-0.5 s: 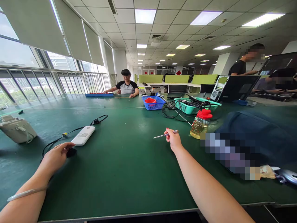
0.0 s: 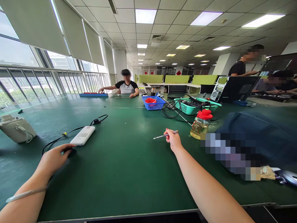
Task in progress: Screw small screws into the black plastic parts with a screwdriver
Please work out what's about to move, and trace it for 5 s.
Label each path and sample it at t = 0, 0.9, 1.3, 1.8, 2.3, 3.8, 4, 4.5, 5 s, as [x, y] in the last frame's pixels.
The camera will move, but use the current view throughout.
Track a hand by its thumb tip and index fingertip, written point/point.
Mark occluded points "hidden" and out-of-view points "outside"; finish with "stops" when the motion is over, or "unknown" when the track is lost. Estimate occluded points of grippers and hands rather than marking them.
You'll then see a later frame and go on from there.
left hand: [70, 149]/[73, 146] [67, 149]/[73, 146] [67, 149]/[74, 147] [67, 149]/[75, 146] [67, 146]/[71, 144] [73, 146]/[68, 146] [74, 145]/[69, 145] [71, 147]/[67, 148] [80, 150]/[77, 149]

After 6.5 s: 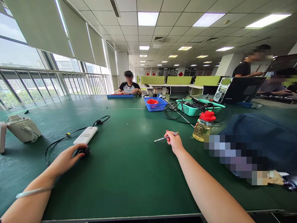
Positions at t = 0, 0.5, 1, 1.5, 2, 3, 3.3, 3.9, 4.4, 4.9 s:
small silver screwdriver: [167, 137] [165, 137] [160, 140] [159, 140] [157, 141] [149, 155] [149, 155] [147, 156] [150, 151] [154, 144]
black plastic housing: [84, 152] [86, 153] [99, 138] [141, 133] [143, 135] stops
left hand: [84, 153]/[86, 147] [88, 156]/[90, 148] [96, 148]/[97, 142] [143, 139]/[144, 137] [145, 145]/[148, 137] [144, 145]/[147, 139] stops
right hand: [165, 131]/[165, 137] [164, 130]/[164, 137] [161, 131]/[161, 139] [158, 129]/[160, 139] [155, 133]/[156, 142] [144, 156]/[149, 158] [145, 155]/[149, 158] [144, 161]/[146, 157] [148, 150]/[148, 152] [150, 141]/[151, 147]

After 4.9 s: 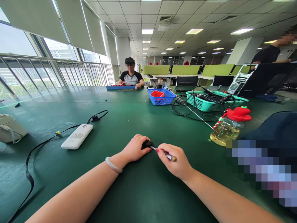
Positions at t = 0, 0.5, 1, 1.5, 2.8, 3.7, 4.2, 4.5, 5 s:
small silver screwdriver: [163, 153] [165, 150] [163, 154] [163, 153] [164, 151] [168, 145] [169, 142] stops
right hand: [158, 149]/[159, 157] [162, 146]/[161, 155] [159, 151]/[160, 159] [159, 150]/[160, 158] [161, 146]/[160, 155] [166, 135]/[165, 145] [168, 134]/[172, 140] [171, 132]/[174, 139] [170, 133]/[173, 138]

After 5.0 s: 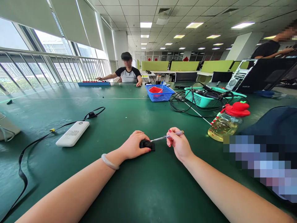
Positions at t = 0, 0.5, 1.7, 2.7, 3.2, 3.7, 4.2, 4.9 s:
small silver screwdriver: [168, 136] [166, 135] [165, 139] stops
black plastic housing: [147, 145] [148, 147] [149, 154] stops
left hand: [150, 150]/[150, 144] [151, 155]/[151, 147] [154, 167]/[152, 154] [153, 166]/[153, 154] [153, 166]/[153, 153] [153, 165]/[152, 153] stops
right hand: [168, 129]/[171, 134] [167, 130]/[172, 123] [169, 130]/[167, 123] [168, 129]/[168, 123] [169, 129]/[168, 126] [169, 129]/[167, 123] [170, 128]/[167, 122] [168, 129]/[168, 126]

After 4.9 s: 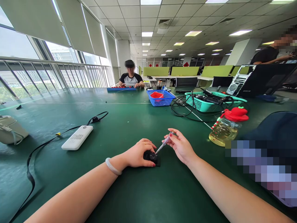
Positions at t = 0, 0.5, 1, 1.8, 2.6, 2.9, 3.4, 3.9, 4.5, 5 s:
small silver screwdriver: [164, 144] [165, 142] [166, 141] [167, 141] [164, 145] [164, 145] [163, 145] [166, 140] [168, 141] [161, 150]
black plastic housing: [151, 157] [150, 156] [151, 154] [151, 155] [150, 152] [149, 149] stops
left hand: [155, 168]/[153, 157] [155, 166]/[154, 156] [156, 163]/[153, 153] [155, 163]/[155, 153] [150, 156]/[152, 150] [152, 154]/[152, 147] [149, 151]/[153, 142] stops
right hand: [169, 134]/[169, 130] [170, 133]/[170, 130] [170, 133]/[171, 131] [171, 133]/[173, 133] [170, 134]/[171, 134] [171, 134]/[172, 133] [168, 143]/[163, 141] [168, 139]/[167, 132] [171, 141]/[170, 132] [163, 151]/[155, 147]

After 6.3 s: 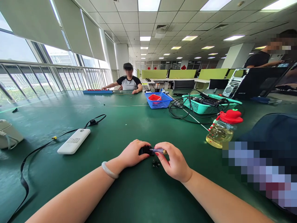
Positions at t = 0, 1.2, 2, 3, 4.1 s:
small silver screwdriver: [158, 151] [166, 142] [161, 154] [164, 153] [165, 149]
black plastic housing: [145, 151] [148, 147] [147, 151] [149, 159] [63, 162]
small black plastic clip with screws: [156, 164] [156, 164] [156, 164] [154, 163] [57, 150]
left hand: [149, 155]/[151, 146] [146, 149]/[153, 143] [142, 143]/[144, 145] [155, 169]/[158, 160] [58, 153]/[65, 145]
right hand: [160, 153]/[155, 148] [170, 140]/[175, 129] [159, 144]/[160, 137] [161, 142]/[159, 135] [164, 140]/[163, 133]

